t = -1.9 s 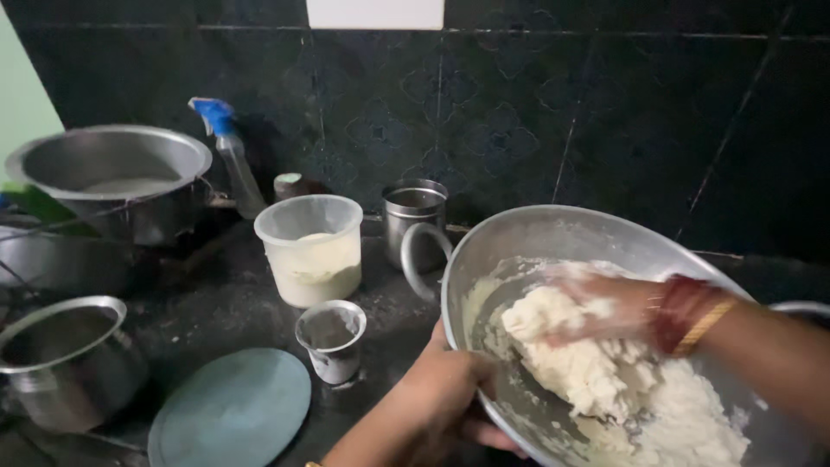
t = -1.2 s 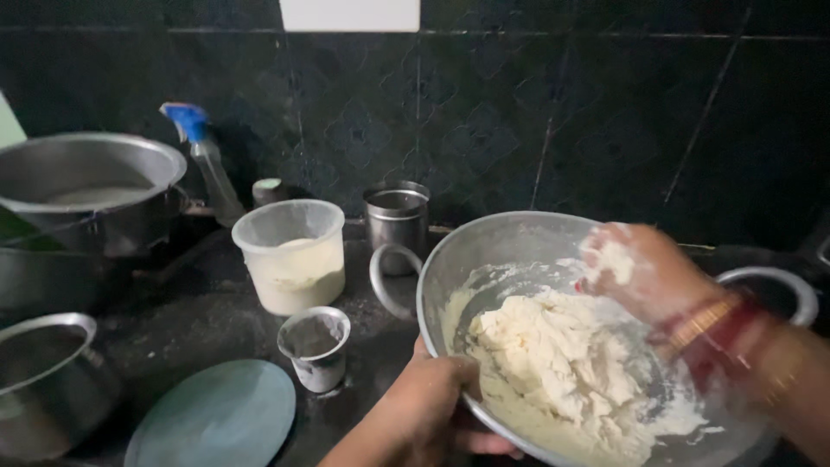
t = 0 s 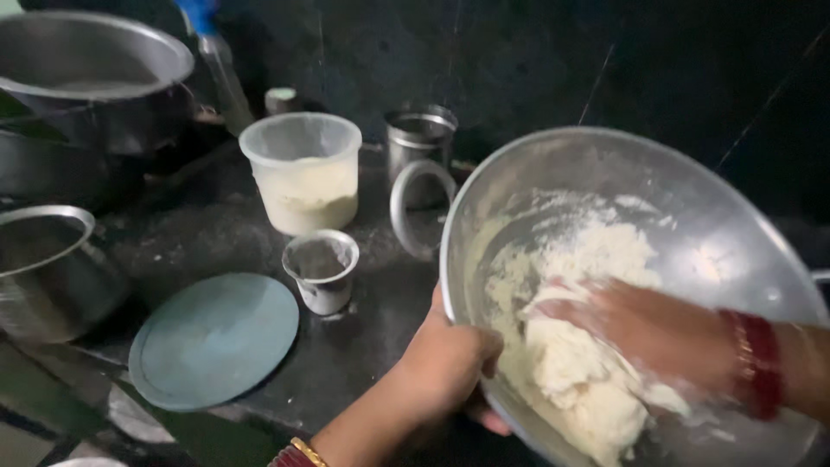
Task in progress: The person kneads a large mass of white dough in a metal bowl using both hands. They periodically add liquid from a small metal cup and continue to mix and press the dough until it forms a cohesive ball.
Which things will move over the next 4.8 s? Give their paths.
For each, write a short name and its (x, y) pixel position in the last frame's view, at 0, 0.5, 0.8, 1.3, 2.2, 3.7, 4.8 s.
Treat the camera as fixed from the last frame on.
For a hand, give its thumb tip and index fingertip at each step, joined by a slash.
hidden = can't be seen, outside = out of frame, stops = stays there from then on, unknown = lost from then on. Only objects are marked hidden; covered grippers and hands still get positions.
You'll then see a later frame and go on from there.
large metal bowl with two handles: (635, 305) (620, 307) (626, 316) (613, 291) (618, 312) (643, 315) (622, 305)
mass of white dough: (586, 370) (530, 271) (583, 278) (576, 313) (607, 360) (557, 350) (533, 294)
left hand: (499, 347)/(478, 263) (503, 341)/(458, 253) (501, 334)/(461, 254) (486, 330)/(456, 237) (494, 344)/(463, 244) (488, 346)/(477, 261) (493, 341)/(467, 252)
right hand: (580, 346)/(527, 309) (553, 212)/(540, 225) (582, 310)/(592, 260) (521, 267)/(506, 265) (616, 334)/(565, 316) (502, 335)/(489, 321) (526, 246)/(521, 248)

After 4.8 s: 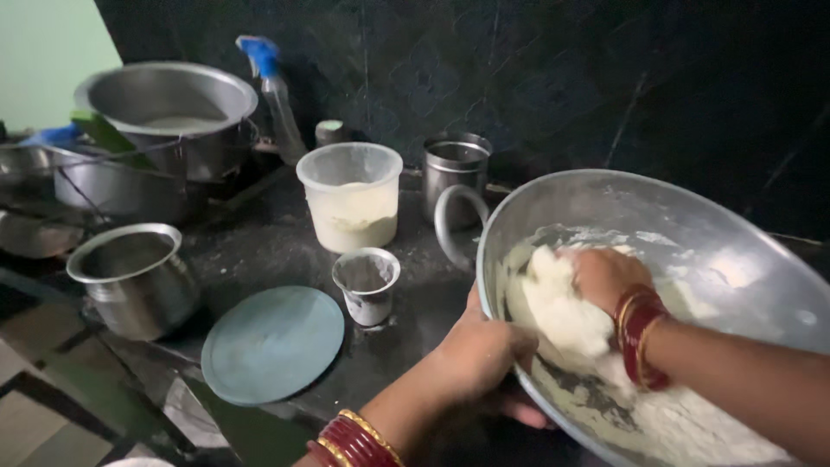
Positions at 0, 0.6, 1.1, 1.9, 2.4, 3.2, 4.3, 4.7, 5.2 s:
large metal bowl with two handles: (661, 324) (676, 334) (670, 330) (662, 309) (709, 340) (720, 328) (677, 330) (665, 339) (682, 327)
mass of white dough: (571, 309) (605, 336) (655, 381) (573, 298) (612, 307) (603, 337) (592, 338) (622, 303) (600, 348)
left hand: (530, 349)/(508, 264) (535, 352)/(516, 279) (528, 339)/(519, 268) (548, 348)/(512, 268) (559, 351)/(534, 310) (552, 354)/(540, 321) (539, 377)/(525, 310) (525, 365)/(510, 310) (546, 371)/(513, 295)
right hand: (565, 262)/(560, 264) (669, 260)/(639, 272) (605, 344)/(597, 345) (559, 264)/(570, 276) (656, 337)/(630, 283) (531, 306)/(523, 308) (568, 291)/(552, 266) (648, 307)/(641, 257) (589, 340)/(565, 341)

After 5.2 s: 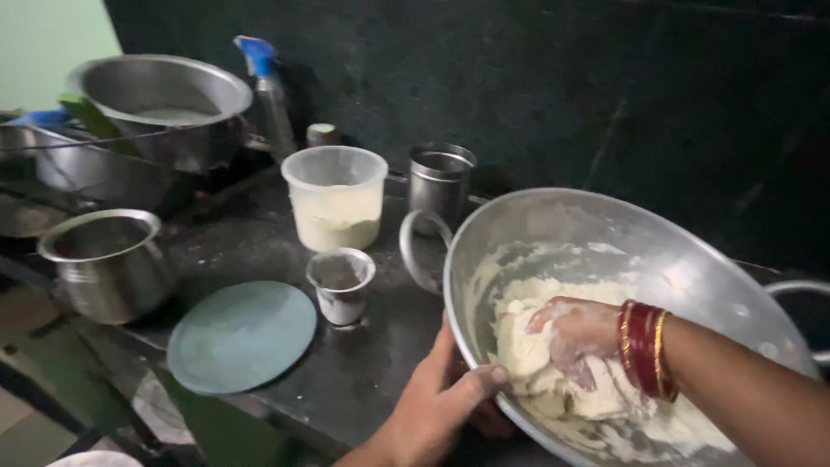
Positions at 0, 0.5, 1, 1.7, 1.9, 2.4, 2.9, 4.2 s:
large metal bowl with two handles: (628, 332) (613, 331) (632, 332) (615, 330) (605, 323) (590, 317) (599, 313) (616, 324)
mass of white dough: (564, 357) (550, 347) (564, 362) (574, 372) (558, 352) (588, 295) (574, 331) (558, 345)
left hand: (499, 372)/(476, 300) (485, 381)/(469, 296) (477, 332)/(430, 284) (483, 333)/(444, 231) (488, 333)/(433, 228) (480, 320)/(428, 233) (488, 323)/(440, 226) (474, 300)/(435, 220)
right hand: (555, 349)/(532, 349) (573, 332)/(522, 278) (513, 301)/(532, 313) (563, 400)/(525, 327) (540, 352)/(514, 295) (572, 266)/(589, 238) (579, 280)/(574, 282) (516, 272)/(509, 264)

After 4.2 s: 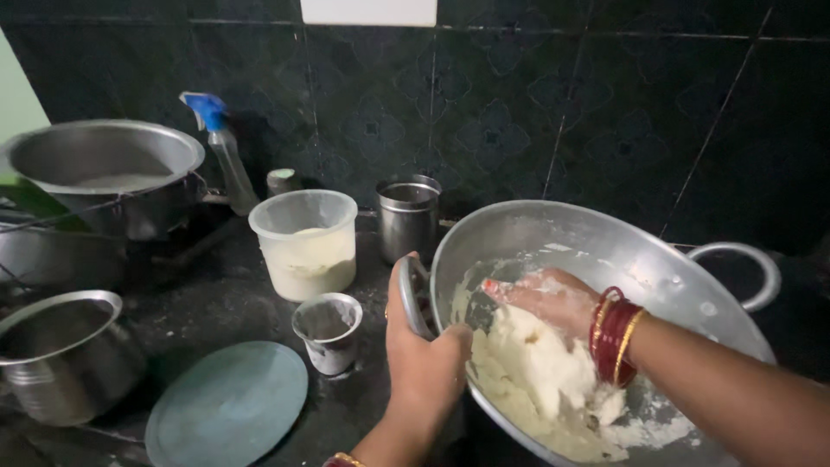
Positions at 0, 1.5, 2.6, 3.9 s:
large metal bowl with two handles: (602, 335) (588, 327) (584, 329) (618, 354)
mass of white dough: (547, 361) (549, 346) (602, 380) (537, 363)
left hand: (462, 332)/(411, 255) (448, 300)/(433, 262) (461, 310)/(460, 266) (458, 318)/(445, 272)
right hand: (496, 295)/(487, 286) (603, 373)/(585, 356) (592, 369)/(599, 375) (480, 318)/(487, 299)

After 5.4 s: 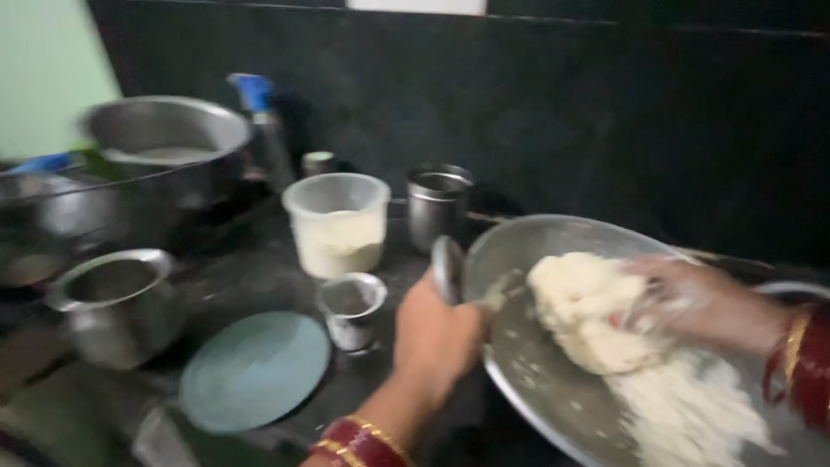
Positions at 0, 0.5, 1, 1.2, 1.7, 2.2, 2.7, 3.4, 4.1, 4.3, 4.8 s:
large metal bowl with two handles: (635, 348) (629, 344) (644, 348) (654, 347) (645, 351) (657, 353) (665, 360) (635, 326) (653, 343) (659, 352) (642, 343)
mass of white dough: (594, 311) (576, 329) (621, 384) (608, 380) (560, 323) (569, 336) (589, 400) (611, 383) (602, 279) (585, 333) (583, 332)
left hand: (487, 304)/(475, 279) (478, 303)/(467, 269) (488, 304)/(477, 276) (489, 302)/(481, 268) (493, 313)/(476, 269) (489, 311)/(485, 273) (490, 308)/(479, 270) (479, 280)/(476, 249) (491, 296)/(476, 258) (486, 291)/(481, 276) (501, 332)/(479, 277)
right hand: (618, 316)/(612, 268) (597, 269)/(582, 274) (630, 407)/(624, 360) (623, 425)/(562, 325) (556, 300)/(554, 277) (583, 392)/(567, 354) (538, 326)/(531, 331) (644, 383)/(576, 358) (613, 284)/(621, 250) (640, 391)/(597, 366) (659, 266)/(654, 265)

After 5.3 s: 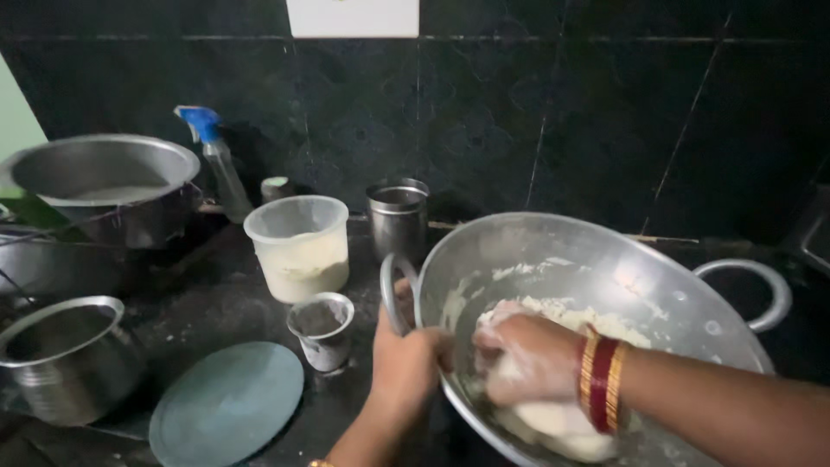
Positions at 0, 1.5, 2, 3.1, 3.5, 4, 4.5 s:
large metal bowl with two handles: (597, 345) (602, 363) (585, 330) (582, 339) (578, 324) (579, 311) (589, 339)
mass of white dough: (551, 396) (525, 345) (533, 365) (576, 400) (518, 385) (537, 301) (531, 380)
left hand: (444, 340)/(431, 285) (439, 345)/(419, 301) (431, 341)/(418, 302) (429, 313)/(424, 272) (432, 298)/(436, 270) (436, 301)/(433, 276) (424, 306)/(427, 278)
right hand: (494, 388)/(491, 365) (544, 383)/(530, 334) (526, 377)/(524, 371) (583, 399)/(606, 401) (524, 363)/(483, 348) (548, 268)/(546, 260) (547, 400)/(540, 366)

